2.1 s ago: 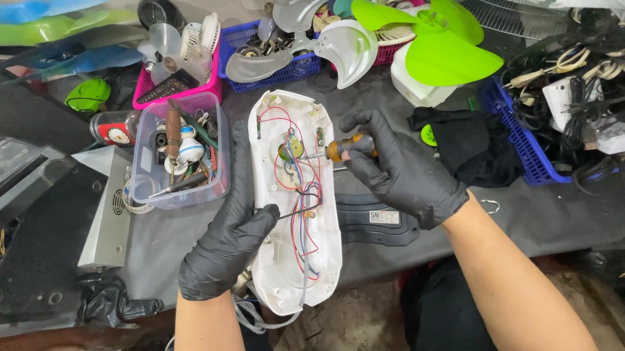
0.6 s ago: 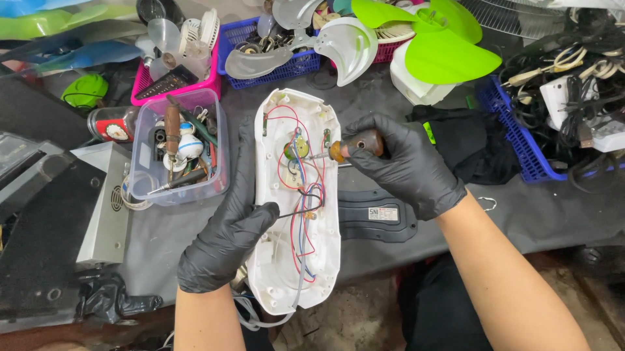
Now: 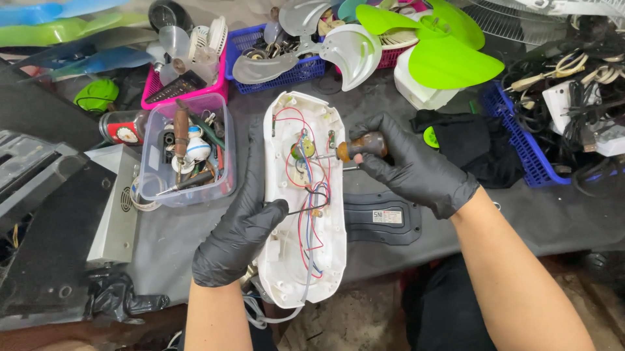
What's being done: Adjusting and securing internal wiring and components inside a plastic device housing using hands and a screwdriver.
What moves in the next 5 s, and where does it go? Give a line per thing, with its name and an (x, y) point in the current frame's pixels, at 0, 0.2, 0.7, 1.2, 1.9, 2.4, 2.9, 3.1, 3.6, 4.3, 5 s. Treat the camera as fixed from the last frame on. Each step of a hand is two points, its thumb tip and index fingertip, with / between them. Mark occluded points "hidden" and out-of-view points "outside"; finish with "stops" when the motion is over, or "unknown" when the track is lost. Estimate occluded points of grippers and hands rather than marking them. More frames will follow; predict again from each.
white plastic fan base housing with wiring: (303, 200) (306, 202) (306, 201) (302, 200) (301, 200) (296, 199) (293, 202) (290, 203) (288, 203) (287, 196) (295, 197)
stubby amber-handled screwdriver: (353, 149) (356, 153) (357, 153) (352, 155) (350, 157) (346, 154) (349, 154) (344, 156) (344, 160) (337, 153) (344, 154)
left hand: (284, 204)/(262, 137) (287, 209)/(267, 134) (290, 208)/(270, 133) (283, 207)/(263, 132) (282, 210)/(263, 132) (278, 207)/(257, 132) (273, 213)/(258, 128) (268, 212)/(254, 132) (266, 211)/(253, 133) (266, 208)/(245, 124) (273, 208)/(254, 129)
right hand: (356, 158)/(357, 140) (355, 154)/(363, 152) (357, 164)/(357, 148) (360, 168)/(353, 147) (352, 172)/(350, 151) (352, 167)/(348, 141) (350, 154)/(349, 142) (348, 163)/(342, 144) (348, 166)/(346, 146) (345, 162)/(343, 142) (340, 152)/(345, 150)

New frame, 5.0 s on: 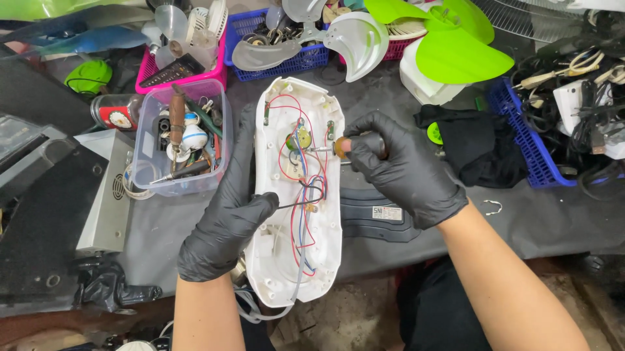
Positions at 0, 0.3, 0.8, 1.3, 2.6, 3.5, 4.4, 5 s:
white plastic fan base housing with wiring: (297, 191) (284, 184) (299, 191) (302, 193) (299, 200) (299, 198) (303, 195) (295, 201)
stubby amber-handled screwdriver: (350, 147) (370, 118) (354, 126) (352, 129) (351, 131) (351, 129) (350, 124) (343, 125)
left hand: (273, 202)/(255, 117) (260, 197)/(236, 106) (270, 158)/(263, 115) (271, 150)/(267, 116) (267, 149)/(270, 131) (263, 152)/(270, 141) (270, 177)/(273, 167) (267, 185)/(269, 174)
right hand: (345, 145)/(350, 142) (383, 109)/(376, 117) (363, 126)/(359, 116) (361, 129)/(359, 118) (357, 134)/(356, 120) (359, 131)/(355, 117) (358, 129)/(354, 114) (352, 133)/(348, 116)

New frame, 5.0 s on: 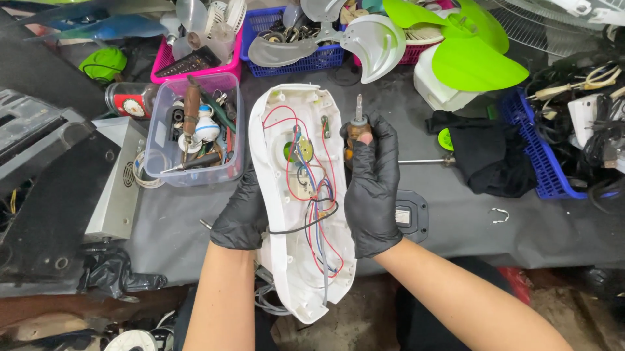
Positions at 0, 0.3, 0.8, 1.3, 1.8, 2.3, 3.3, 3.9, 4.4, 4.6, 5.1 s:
white plastic fan base housing with wiring: (303, 202) (300, 199) (300, 194) (300, 192) (288, 200) (281, 196) (287, 204) (287, 205) (298, 207) (300, 207) (291, 208)
stubby amber-handled screwdriver: (358, 129) (354, 126) (351, 121) (350, 120) (342, 122) (338, 122) (346, 145) (340, 155) (347, 161) (348, 163) (343, 162)
left hand: (274, 184)/(276, 173) (273, 185)/(274, 173) (271, 187)/(271, 174) (268, 189)/(268, 173) (275, 166)/(272, 143) (275, 161)/(268, 128) (276, 156)/(278, 133) (274, 160)/(276, 134) (285, 169)/(291, 140) (289, 169)/(293, 136) (277, 170)/(282, 137)
right hand: (368, 137)/(363, 120) (363, 132)/(358, 116) (362, 123)/(356, 111) (362, 120)/(357, 108) (351, 126)/(347, 112) (347, 123)/(342, 110) (348, 141)/(362, 112) (338, 160)/(346, 136) (345, 169)/(351, 157) (347, 177)/(352, 160) (345, 176)/(340, 151)

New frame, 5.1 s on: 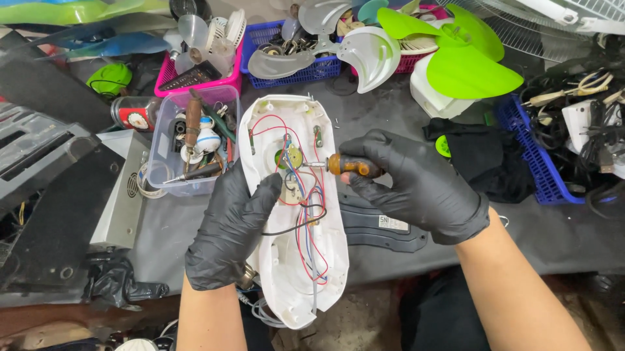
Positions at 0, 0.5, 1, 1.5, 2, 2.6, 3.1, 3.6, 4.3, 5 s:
left hand: (281, 173)/(286, 141) (279, 174)/(284, 145) (286, 172)/(290, 142) (289, 172)/(290, 139) (291, 172)/(292, 138) (289, 173)/(290, 141) (287, 171)/(287, 139) (292, 174)/(293, 143) (299, 169)/(298, 140) (292, 167)/(290, 139)
right hand: (347, 178)/(342, 154) (343, 167)/(350, 155) (346, 155)/(350, 157) (347, 164)/(348, 156) (346, 168)/(346, 148) (354, 161)/(347, 140) (353, 166)/(351, 138) (358, 160)/(359, 138) (360, 179)/(350, 155) (354, 166)/(343, 153)

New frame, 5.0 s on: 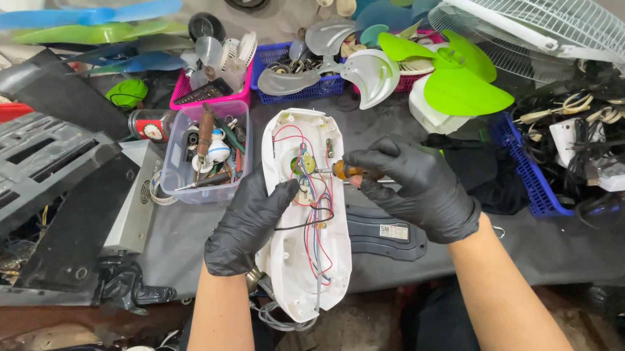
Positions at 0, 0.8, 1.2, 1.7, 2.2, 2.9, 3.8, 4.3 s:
white plastic fan base housing with wiring: (307, 214) (309, 218) (299, 217) (299, 215) (312, 219) (307, 215) (317, 215) (317, 208)
stubby amber-handled screwdriver: (350, 170) (354, 175) (346, 177) (347, 169) (358, 176) (351, 173) (360, 175) (357, 145)
left hand: (302, 174)/(300, 149) (305, 177)/(306, 152) (292, 173)/(293, 148) (290, 185)/(295, 155) (307, 187)/(311, 159) (300, 185)/(301, 154) (312, 181)/(314, 155) (313, 165)/(305, 134)
right hand: (357, 173)/(348, 162) (361, 167)/(363, 165) (354, 187)/(346, 168) (346, 180)/(349, 160) (356, 178)/(368, 170) (359, 181)/(358, 164) (356, 167)/(357, 169) (347, 150)/(357, 127)

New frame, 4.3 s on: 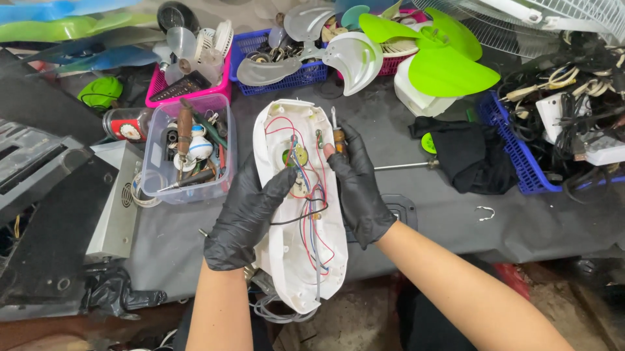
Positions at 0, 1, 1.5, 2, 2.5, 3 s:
white plastic fan base housing with wiring: (300, 205) (296, 217) (296, 213) (298, 225) (282, 214) (281, 217)
left hand: (290, 162)/(282, 129) (282, 171)/(282, 154) (274, 177)/(277, 162) (278, 182)/(282, 168) (270, 187)/(276, 172) (266, 159)/(277, 143)
right hand: (328, 143)/(337, 118) (327, 151)/(328, 134) (320, 143)/(320, 129) (317, 149)/(314, 132) (306, 145)/(301, 130) (306, 149)/(304, 134)

